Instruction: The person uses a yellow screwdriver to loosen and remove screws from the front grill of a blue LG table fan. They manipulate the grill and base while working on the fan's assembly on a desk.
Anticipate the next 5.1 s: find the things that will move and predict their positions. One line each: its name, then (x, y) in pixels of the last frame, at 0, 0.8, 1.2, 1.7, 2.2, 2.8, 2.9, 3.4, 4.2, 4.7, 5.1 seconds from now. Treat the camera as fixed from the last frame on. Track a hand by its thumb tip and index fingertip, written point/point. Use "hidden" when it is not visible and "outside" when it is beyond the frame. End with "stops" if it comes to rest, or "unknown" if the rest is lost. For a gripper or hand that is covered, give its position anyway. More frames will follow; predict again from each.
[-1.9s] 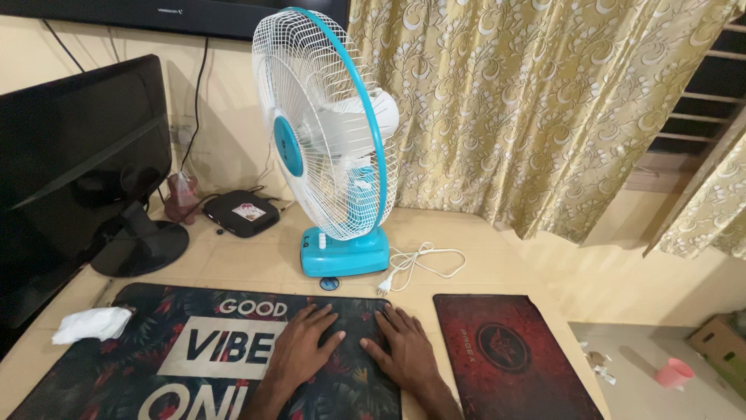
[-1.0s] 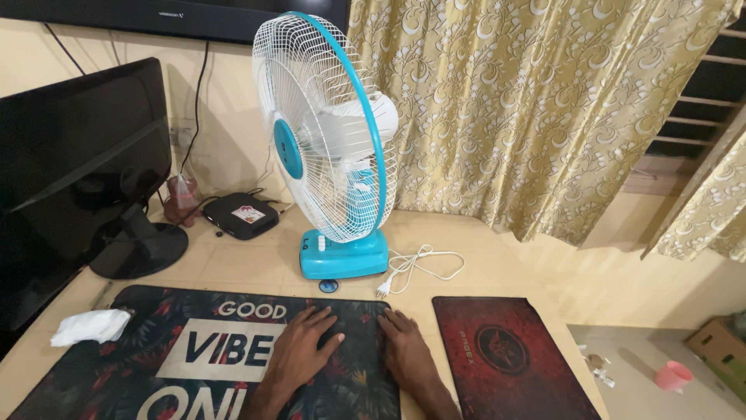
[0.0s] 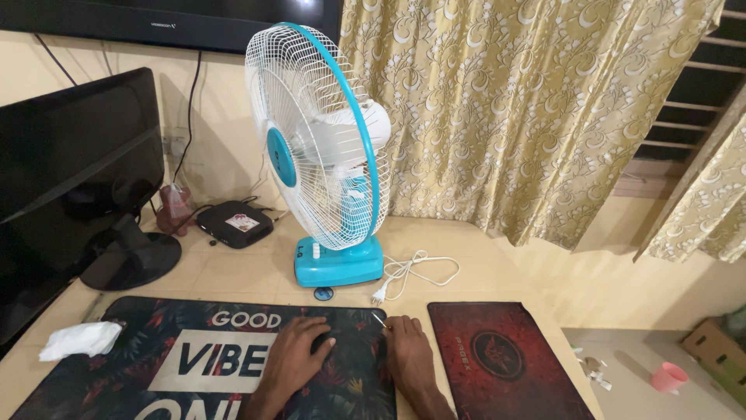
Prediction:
blue and white LG table fan: (323, 169) (323, 169) (319, 168) (322, 168) (321, 168) (329, 161) (329, 160) (337, 165) (348, 161) (316, 174) (335, 177)
yellow screwdriver: (384, 324) (378, 333) (381, 331) (401, 263) (386, 212) (415, 211) (417, 211) (425, 217) (449, 213) (437, 205) (462, 208)
left hand: (330, 342)/(326, 327) (298, 269)/(302, 270) (302, 262)/(299, 278) (307, 289)/(309, 284) (306, 291)/(305, 278) (304, 283)/(289, 276) (307, 276)/(300, 278) (302, 262)/(298, 276) (324, 287)/(315, 300) (335, 305)/(336, 310) (348, 308)/(338, 320)
right hand: (386, 332)/(387, 325) (383, 338)/(383, 335) (386, 338)/(384, 330) (364, 274)/(387, 263) (328, 221)/(382, 209) (358, 206)/(409, 208) (360, 206)/(409, 207) (374, 212)/(416, 210) (408, 209)/(437, 200) (395, 211)/(431, 197) (422, 217)/(448, 197)

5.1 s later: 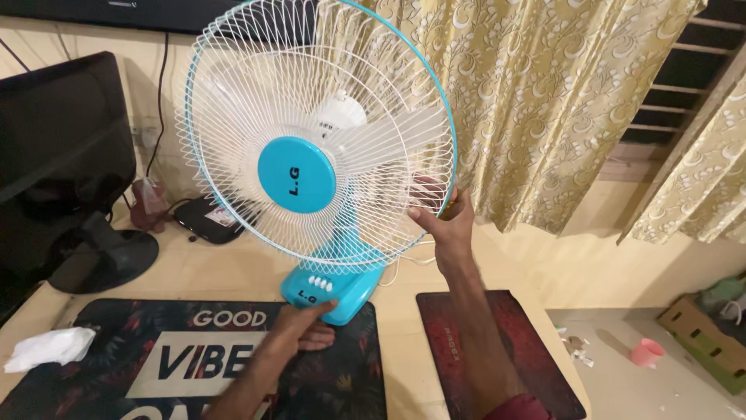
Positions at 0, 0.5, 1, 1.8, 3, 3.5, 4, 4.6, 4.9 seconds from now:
blue and white LG table fan: (321, 170) (308, 176) (310, 177) (311, 179) (315, 177) (318, 181) (319, 179) (342, 174) (345, 172)
yellow screwdriver: (452, 203) (439, 221) (430, 244) (385, 278) hidden (372, 292) (374, 289) hidden hidden
white power cord with plug: (396, 265) (396, 265) (396, 265) (416, 261) (503, 282) (490, 280) stops
left hand: (334, 305)/(324, 317) (346, 272)/(327, 244) (341, 276)/(330, 255) (346, 269)/(353, 252) (316, 288)/(294, 276) (319, 297)/(292, 278) (320, 297)/(296, 272) (328, 302)/(299, 279) (329, 301)/(300, 282)
right hand: (411, 212)/(438, 191) (396, 226)/(432, 210) (444, 222)/(436, 230) (379, 294)/(390, 254) (465, 281)/(475, 267) (347, 289)/(368, 297) (348, 287)/(359, 289) (363, 283)/(376, 270) (346, 257)/(358, 239)

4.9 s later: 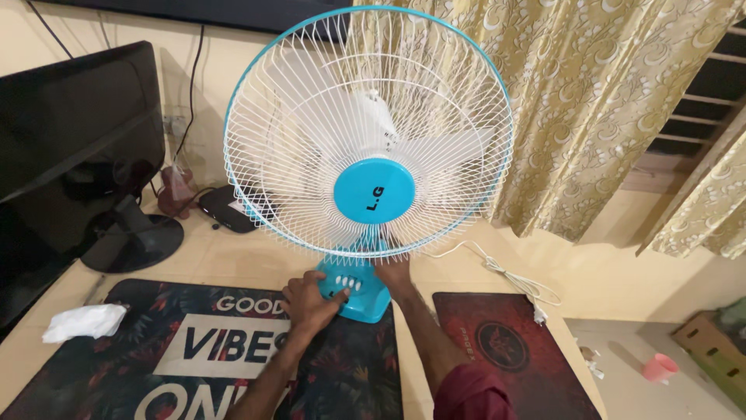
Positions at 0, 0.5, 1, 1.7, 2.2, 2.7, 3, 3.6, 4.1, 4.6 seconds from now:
blue and white LG table fan: (368, 170) (358, 177) (366, 176) (411, 178) (410, 177) (412, 175) (417, 180) (413, 178) (409, 177) (407, 179)
left hand: (348, 294)/(320, 275) (308, 267)/(300, 239) (316, 254)/(305, 236) (350, 255)/(333, 231) (351, 251)/(336, 229) (351, 251)/(326, 222) (341, 238)/(317, 213) (328, 225)/(278, 189) (329, 210)/(287, 168) (327, 209)/(285, 167)
right hand: (366, 253)/(377, 236) (359, 268)/(353, 251) (356, 254)/(365, 244) (393, 258)/(405, 240) (400, 265)/(410, 240) (441, 243)/(437, 236) (413, 263)/(418, 243) (416, 253)/(414, 245) (422, 258)/(414, 249) (423, 259)/(419, 248)

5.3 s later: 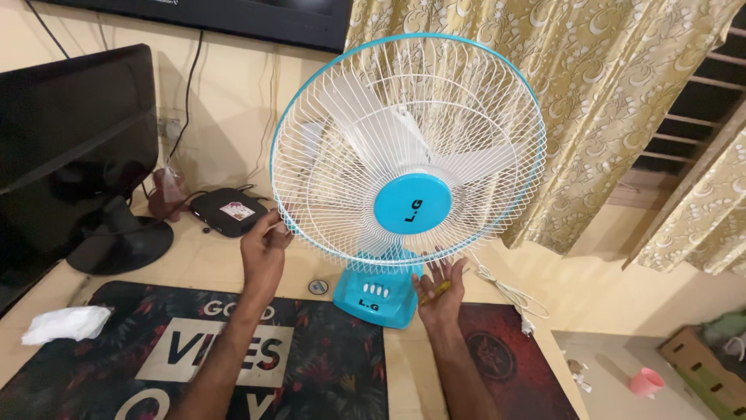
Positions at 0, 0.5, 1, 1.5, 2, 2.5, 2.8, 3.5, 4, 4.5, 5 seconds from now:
yellow screwdriver: (444, 286) (440, 288) (400, 300) (317, 266) (303, 254) stops
left hand: (285, 222)/(288, 208) (287, 237)/(286, 225) (291, 231)/(291, 219) (287, 230)/(289, 220) (285, 225)/(288, 217) (284, 225)/(288, 216) (280, 220)/(283, 213) (285, 226)/(288, 217) (288, 227)/(290, 219) (289, 223)/(292, 213) (287, 224)/(287, 213)
right hand: (466, 260)/(435, 250) (461, 260)/(437, 248) (421, 282)/(413, 288) (310, 282)/(308, 264) (300, 267)/(303, 256) (309, 258)/(309, 253) (313, 256)/(314, 249) (315, 258)/(308, 257) (320, 257)/(312, 265) (319, 256)/(307, 261) (311, 261)/(305, 259)

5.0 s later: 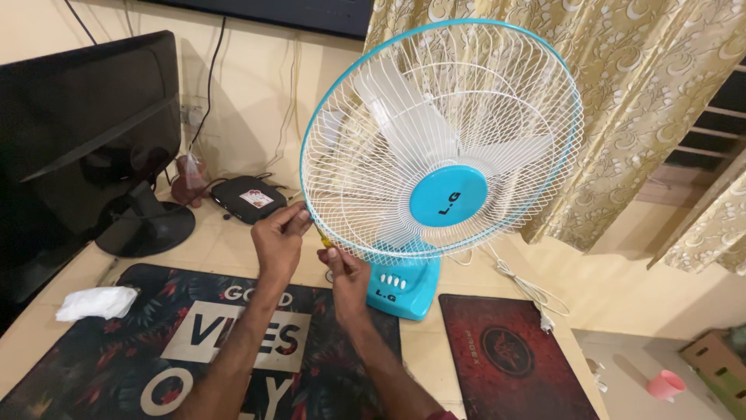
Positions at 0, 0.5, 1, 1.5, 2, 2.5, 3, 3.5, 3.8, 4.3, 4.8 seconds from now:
right hand: (330, 251)/(323, 248) (325, 250)/(315, 246) (322, 248)/(316, 243) (324, 246)/(315, 240) (324, 251)/(317, 244) (321, 246)/(332, 236) (321, 251)/(320, 240) (338, 249)/(334, 242) (337, 252)/(333, 243) (334, 250)/(328, 240) (330, 253)/(321, 255)

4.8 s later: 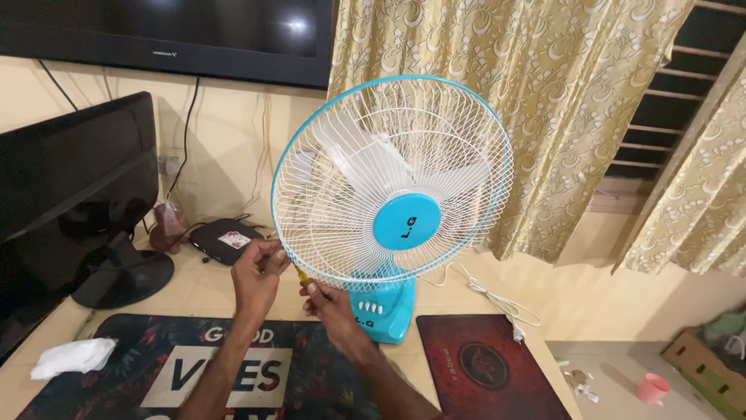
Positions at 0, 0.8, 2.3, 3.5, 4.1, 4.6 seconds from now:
right hand: (311, 287)/(302, 289) (309, 283)/(306, 273) (315, 290)/(309, 285) (325, 285)/(318, 283) (322, 287)/(314, 283) (327, 286)/(319, 288)

